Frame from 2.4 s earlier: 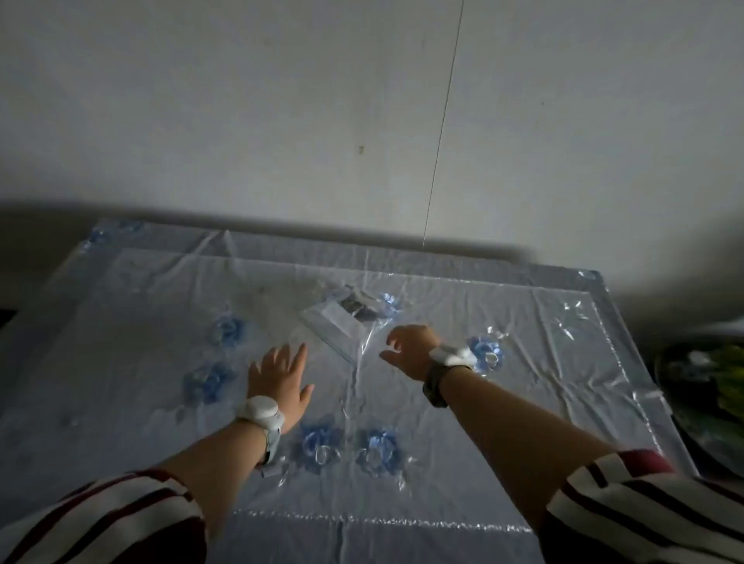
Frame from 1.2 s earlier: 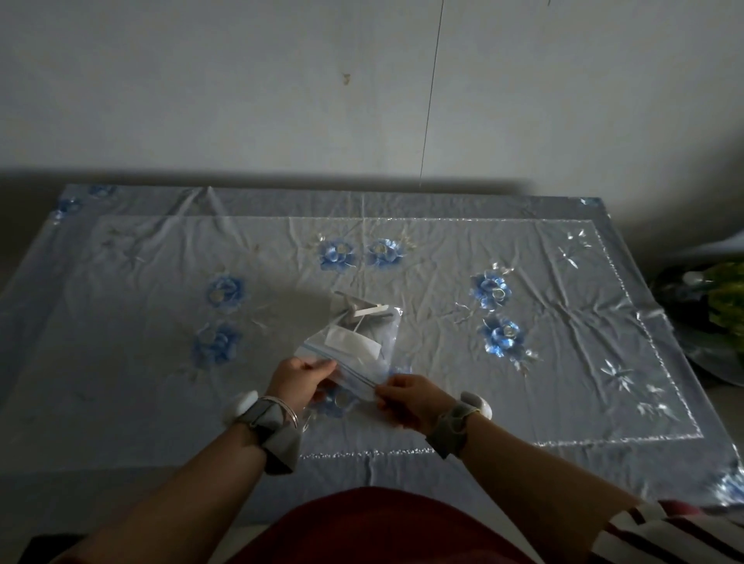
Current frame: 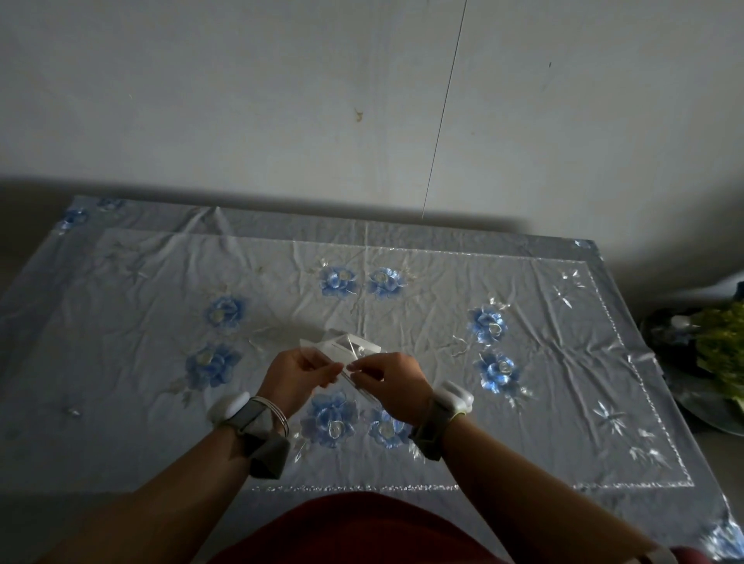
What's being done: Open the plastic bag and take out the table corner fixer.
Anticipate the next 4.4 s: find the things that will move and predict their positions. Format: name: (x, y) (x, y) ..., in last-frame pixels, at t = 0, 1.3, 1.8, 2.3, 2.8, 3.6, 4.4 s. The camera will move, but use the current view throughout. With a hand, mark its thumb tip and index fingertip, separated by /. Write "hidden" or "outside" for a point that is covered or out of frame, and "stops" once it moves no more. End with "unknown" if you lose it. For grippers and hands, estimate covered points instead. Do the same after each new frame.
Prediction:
clear plastic zip bag: (345, 351) (346, 349) (346, 344) (347, 345) (344, 343) (367, 329) (378, 292)
left hand: (340, 368)/(335, 372) (352, 375)/(344, 378) (350, 363)/(345, 369) (352, 364)/(346, 370) (352, 360)/(347, 365) (335, 339)/(333, 353) (311, 281)/(349, 287)
right hand: (351, 371)/(347, 367) (363, 367)/(358, 371) (366, 356)/(363, 362) (365, 359)/(363, 360) (369, 351)/(370, 361) (405, 300)/(400, 306) (421, 279)/(410, 274)

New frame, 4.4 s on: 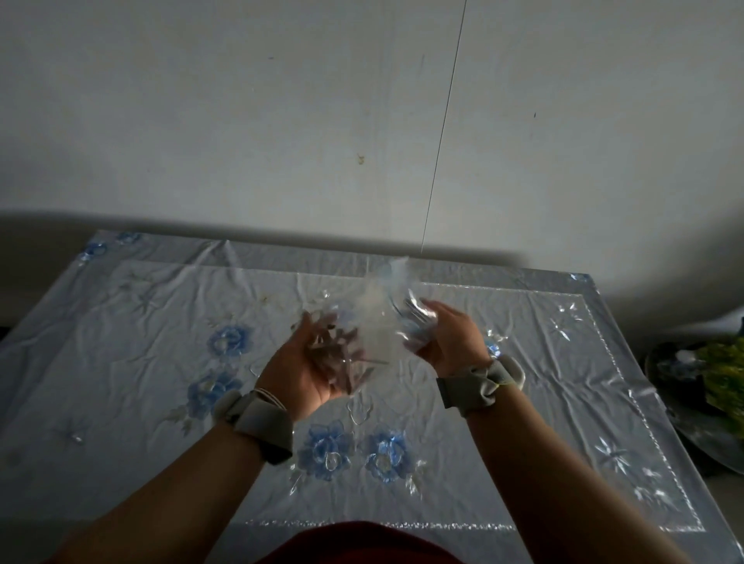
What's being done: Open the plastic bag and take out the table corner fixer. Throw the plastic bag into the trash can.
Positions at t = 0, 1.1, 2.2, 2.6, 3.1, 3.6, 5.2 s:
clear plastic zip bag: (374, 323) (397, 388) (371, 376) (380, 349) (339, 405) (172, 538) outside
bunch of metal tablecloth clips: (339, 358) hidden hidden (366, 414) stops
left hand: (310, 312)/(347, 318) (409, 331)/(382, 363) (384, 331)/(386, 341) (367, 299)/(372, 324) (277, 391)/(292, 419) (103, 482)/(145, 511) outside
right hand: (415, 311)/(405, 307) (405, 372)/(375, 386) (392, 377)/(370, 391) (417, 342)/(389, 347) (374, 411)/(376, 374) (217, 507)/(192, 524) outside

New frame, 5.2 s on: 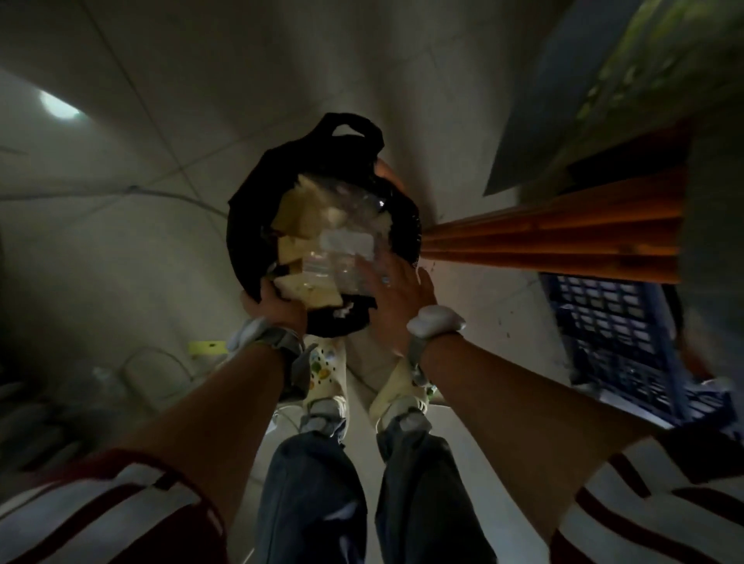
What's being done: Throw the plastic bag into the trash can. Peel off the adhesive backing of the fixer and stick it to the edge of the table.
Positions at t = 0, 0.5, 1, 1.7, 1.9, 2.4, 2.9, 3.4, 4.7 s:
right hand: (372, 301)/(357, 253) (393, 318)/(396, 271) unknown

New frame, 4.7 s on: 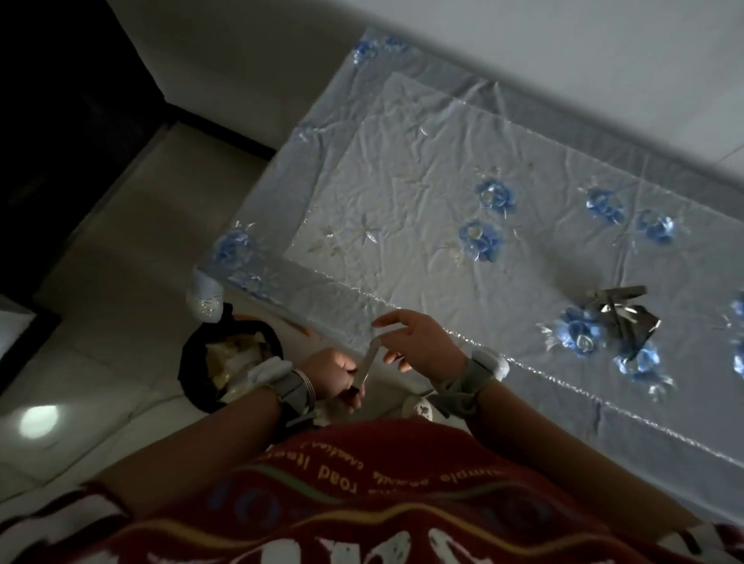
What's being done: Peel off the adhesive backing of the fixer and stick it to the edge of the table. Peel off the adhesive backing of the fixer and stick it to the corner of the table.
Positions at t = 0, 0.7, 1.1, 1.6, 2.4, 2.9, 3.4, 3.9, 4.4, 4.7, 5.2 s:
metal tablecloth clip: (366, 365) (399, 368) (399, 366) (399, 361) (397, 359) (404, 345) (404, 342) (393, 351) stops
metal tablecloth clip: hidden hidden hidden hidden hidden hidden hidden hidden (647, 314) (654, 316) (680, 292)
left hand: (353, 381)/(359, 395) (378, 380)/(381, 389) (383, 376)/(386, 384) (392, 366)/(396, 376) (379, 323)/(389, 292) (380, 322)/(391, 291) (381, 323)/(390, 293) (463, 307)/(473, 280) (530, 310)/(529, 287) (534, 309)/(532, 283) (557, 269)/(543, 264)
right hand: (382, 337)/(372, 326) (414, 347)/(405, 335) (415, 343)/(407, 334) (430, 328)/(421, 315) (385, 376)/(420, 332) (392, 365)/(421, 329) (392, 364)/(416, 335) (544, 359)/(551, 347) (643, 316)/(646, 305) (654, 315)/(651, 312) (679, 296)/(684, 293)

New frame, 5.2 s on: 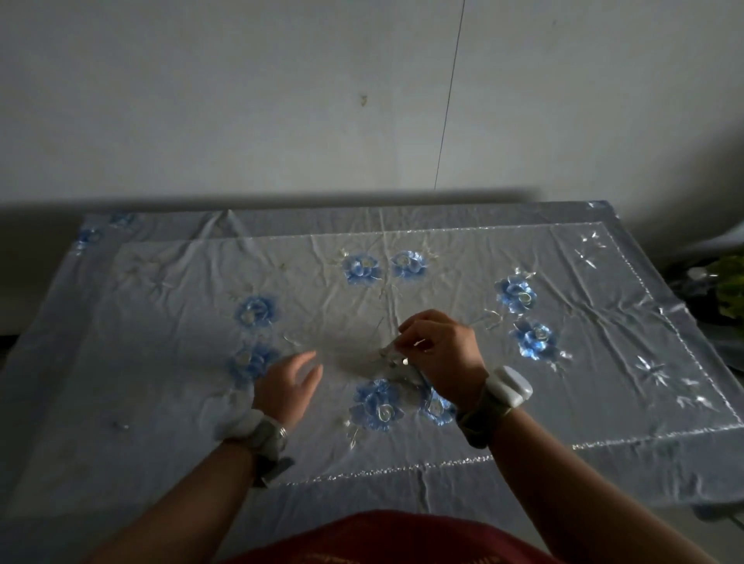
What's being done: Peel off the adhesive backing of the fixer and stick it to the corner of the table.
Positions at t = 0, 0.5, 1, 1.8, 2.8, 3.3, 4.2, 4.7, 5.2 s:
metal tablecloth clip: (398, 345) (258, 336) outside outside outside outside outside (7, 358) (10, 360)
left hand: (318, 363)/(314, 359) (249, 347)/(246, 373) (12, 334)/(32, 334) outside outside outside outside (16, 362)/(22, 363) outside/(2, 353)
right hand: (400, 348)/(399, 345) (287, 342)/(281, 339) (36, 356)/(35, 357) outside outside outside outside (20, 351)/(5, 364) (64, 320)/(72, 309)

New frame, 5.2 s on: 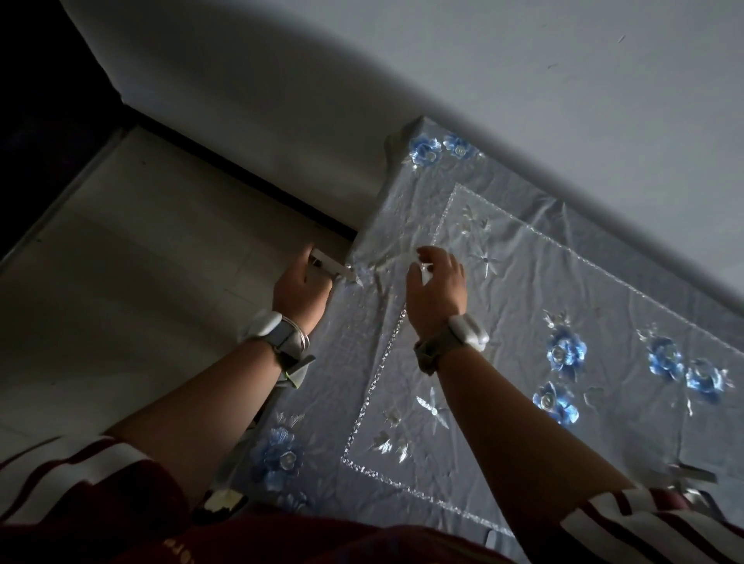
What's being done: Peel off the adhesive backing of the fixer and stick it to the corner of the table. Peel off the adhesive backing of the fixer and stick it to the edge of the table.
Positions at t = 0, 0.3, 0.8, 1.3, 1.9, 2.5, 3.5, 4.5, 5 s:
metal tablecloth clip: (330, 265) (332, 267) (347, 268) (364, 278) (368, 280) (368, 280) (368, 280) (368, 280) hidden
metal tablecloth clip: hidden hidden hidden hidden (694, 477) (694, 477) (730, 481) (665, 362) (622, 231)
left hand: (321, 273)/(315, 246) (344, 277)/(311, 250) (347, 275)/(319, 242) (342, 280)/(335, 252) (346, 289)/(341, 256) (558, 465)/(571, 427) (630, 480)/(597, 434) (639, 384)/(637, 389) (591, 262)/(583, 252)
right hand: (413, 264)/(415, 251) (406, 288)/(419, 261) (410, 287)/(422, 260) (407, 291)/(420, 262) (419, 303)/(424, 270) (643, 476)/(641, 463) (743, 488)/(743, 482) (675, 359)/(684, 346) (613, 221)/(616, 211)

